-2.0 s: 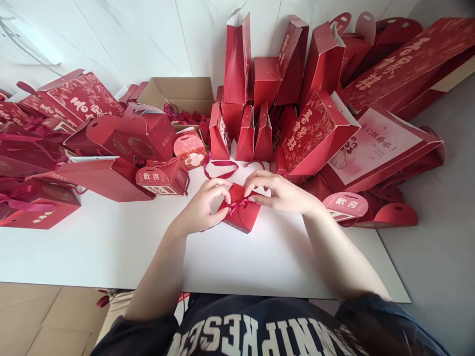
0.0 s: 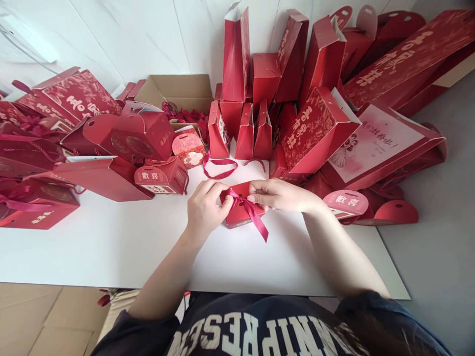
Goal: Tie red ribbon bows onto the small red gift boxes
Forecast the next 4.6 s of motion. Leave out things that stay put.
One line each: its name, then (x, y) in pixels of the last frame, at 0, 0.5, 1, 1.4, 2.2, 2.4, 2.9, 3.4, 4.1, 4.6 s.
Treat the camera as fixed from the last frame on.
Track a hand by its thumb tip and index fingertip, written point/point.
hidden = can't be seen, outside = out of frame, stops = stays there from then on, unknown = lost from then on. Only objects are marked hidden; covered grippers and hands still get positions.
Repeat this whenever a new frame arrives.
left hand: (227, 193)/(229, 192) (226, 193)/(233, 190) (227, 194)/(225, 199) (222, 194)/(223, 202) (231, 200)/(241, 194) (239, 196)/(239, 197) (244, 205)/(243, 204) (244, 205)/(243, 204) (236, 208)/(240, 201) (237, 204)/(232, 210)

